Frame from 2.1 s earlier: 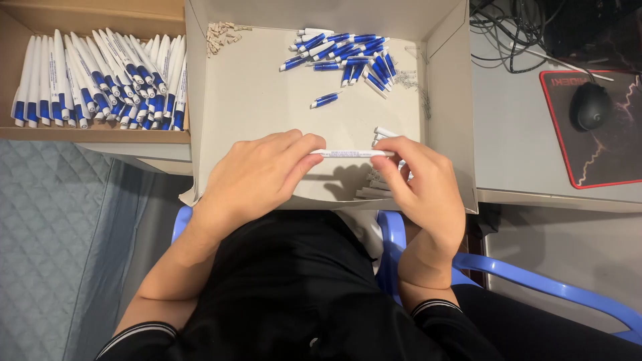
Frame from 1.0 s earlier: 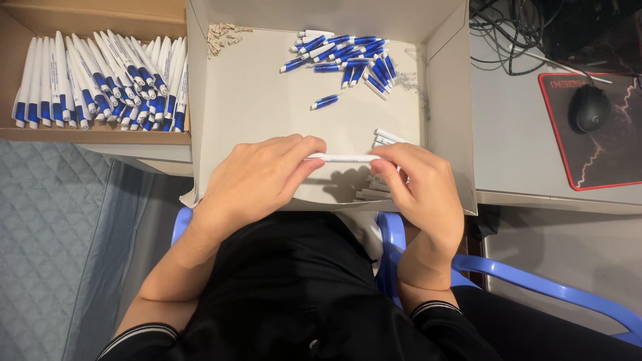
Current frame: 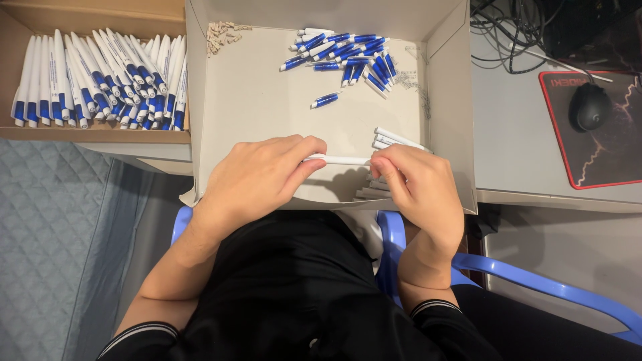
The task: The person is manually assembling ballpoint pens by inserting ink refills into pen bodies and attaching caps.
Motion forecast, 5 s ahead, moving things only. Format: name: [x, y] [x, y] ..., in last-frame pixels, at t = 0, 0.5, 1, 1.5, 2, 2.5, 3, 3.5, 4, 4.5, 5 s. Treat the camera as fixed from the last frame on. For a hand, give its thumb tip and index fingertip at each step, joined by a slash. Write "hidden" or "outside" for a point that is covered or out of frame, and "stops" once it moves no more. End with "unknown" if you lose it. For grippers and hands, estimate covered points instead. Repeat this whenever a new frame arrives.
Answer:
white and blue ballpoint pen: [328, 159] [328, 159] [324, 161] [326, 161] [317, 142] [116, 54] [147, 63] hidden hidden hidden hidden
left hand: [318, 161]/[315, 157] [316, 158]/[305, 159] [322, 167]/[307, 153] [322, 168]/[309, 154] [283, 160]/[292, 150] [115, 66]/[119, 68] [161, 75]/[150, 63] [173, 82]/[149, 52] [269, 157]/[266, 147] [262, 177]/[258, 179] [263, 165]/[257, 176]
right hand: [380, 151]/[371, 167] [371, 163]/[368, 160] [370, 166]/[366, 164] [377, 164]/[375, 173] [387, 166]/[378, 160] [372, 161]/[374, 169] [372, 161]/[374, 169] [372, 163]/[376, 171] [374, 159]/[375, 160] stops

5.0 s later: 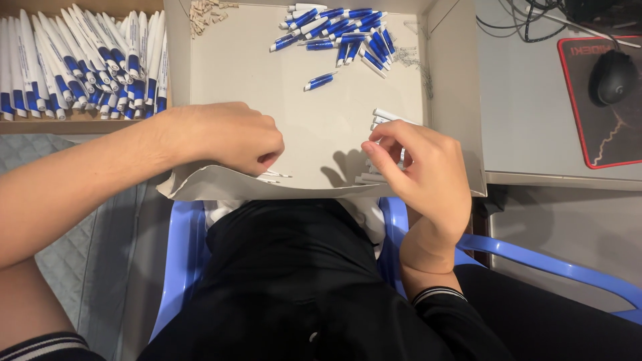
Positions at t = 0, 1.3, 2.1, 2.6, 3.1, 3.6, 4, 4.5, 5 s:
thin white ink refill: [266, 174] hidden [305, 117] [301, 124] [296, 123] [291, 127] [290, 129] [285, 117] [287, 109]
small metal spring: hidden hidden [317, 93] [305, 106] [302, 106] [297, 117] [297, 118] hidden hidden
left hand: [252, 153]/[247, 166] [293, 114]/[287, 120] [290, 117]/[287, 124] [286, 117]/[284, 128] [284, 119]/[283, 126] [283, 118]/[278, 126] [291, 120]/[290, 115] [301, 129]/[297, 131] [298, 123]/[296, 125]
right hand: [370, 142]/[374, 146] [428, 35]/[419, 44] [325, 95]/[322, 98] [301, 114]/[304, 116] [300, 114]/[301, 118] [301, 123]/[296, 122] [298, 127]/[294, 124] [320, 115]/[310, 117] [393, 116]/[395, 115]

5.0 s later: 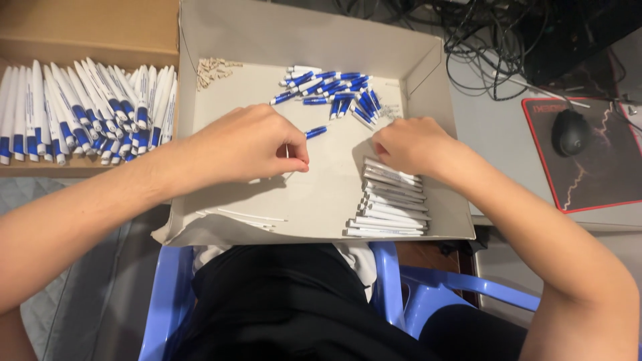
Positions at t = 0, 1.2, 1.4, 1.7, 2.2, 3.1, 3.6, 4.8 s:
thin white ink refill: [288, 153] [312, 116] [309, 115] [311, 132] [318, 138] hidden hidden hidden
white pen barrel: hidden [361, 134] [354, 140] [348, 146] [349, 153] [337, 158] [331, 175] [331, 172]
small metal spring: hidden [320, 118] [315, 117] [317, 134] hidden hidden hidden hidden
left hand: [298, 166]/[296, 168] [302, 112]/[296, 119] [294, 113]/[287, 120] [299, 131]/[290, 136] [302, 136]/[295, 141] [244, 52]/[239, 56] [225, 63]/[220, 70] [254, 72]/[256, 76]
right hand: [384, 160]/[386, 158] [348, 130]/[337, 129] [344, 137]/[333, 133] [341, 145]/[331, 140] [340, 151]/[335, 146] [339, 157]/[342, 161] [334, 180]/[327, 175] [337, 175]/[327, 171]

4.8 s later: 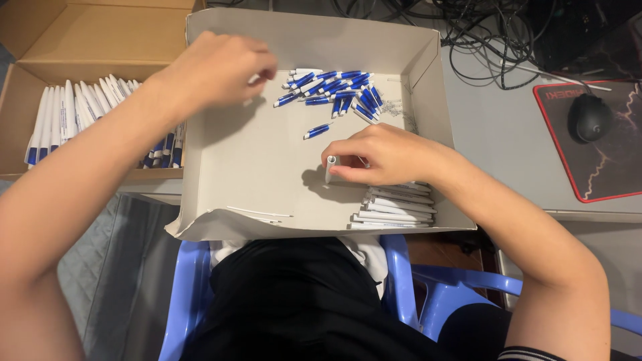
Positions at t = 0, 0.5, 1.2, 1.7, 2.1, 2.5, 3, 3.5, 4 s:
white pen barrel: [329, 169] [329, 170] [328, 175] [328, 174] [327, 172] [328, 171] [328, 169] [337, 144] [340, 146]
blue pen cap with white clip: [317, 131] [317, 131] [317, 131] [317, 131] [317, 131] [320, 129] [316, 110] [313, 116] [315, 129]
small beige plastic plunger: hidden [328, 152] [328, 157] [328, 161] [329, 162] [330, 161] [330, 158] [332, 132] hidden
left hand: [254, 79]/[258, 82] [323, 153]/[321, 152] [322, 158]/[316, 163] [321, 164]/[320, 162] [300, 133]/[315, 115] [313, 134]/[299, 118] [301, 98]/[299, 100] [289, 113]/[292, 108] [294, 124]/[293, 123]
right hand: [334, 172]/[326, 168] [334, 173]/[325, 166] [333, 171]/[338, 172] [333, 172]/[343, 175] [333, 172]/[328, 171] [332, 174]/[328, 174] [333, 169]/[329, 172] [340, 147]/[356, 150] [337, 149]/[359, 150]

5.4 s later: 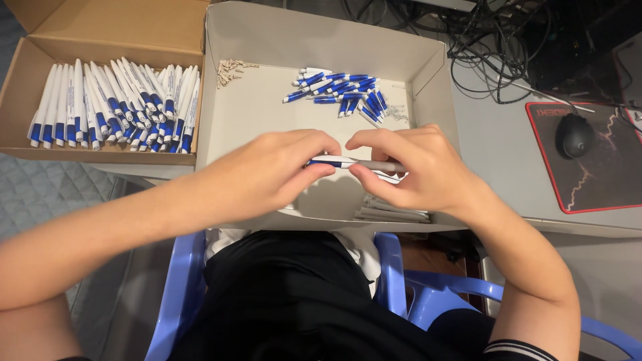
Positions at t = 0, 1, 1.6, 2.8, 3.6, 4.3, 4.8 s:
white pen barrel: [376, 165] [350, 174] [355, 167] [338, 172] stops
blue pen cap with white clip: [327, 161] [314, 178] [310, 167] [283, 170] stops
left hand: [329, 172]/[336, 157] [322, 185]/[314, 178] [315, 174]/[316, 164] [281, 178]/[295, 163] [283, 179]/[295, 166] [285, 182]/[296, 171] [283, 177]/[295, 165]
right hand: [356, 163]/[353, 149] [381, 175]/[368, 166] [383, 171]/[374, 161] [369, 178]/[364, 173] [371, 175]/[368, 173] [375, 172]/[371, 178] [370, 174]/[367, 169]

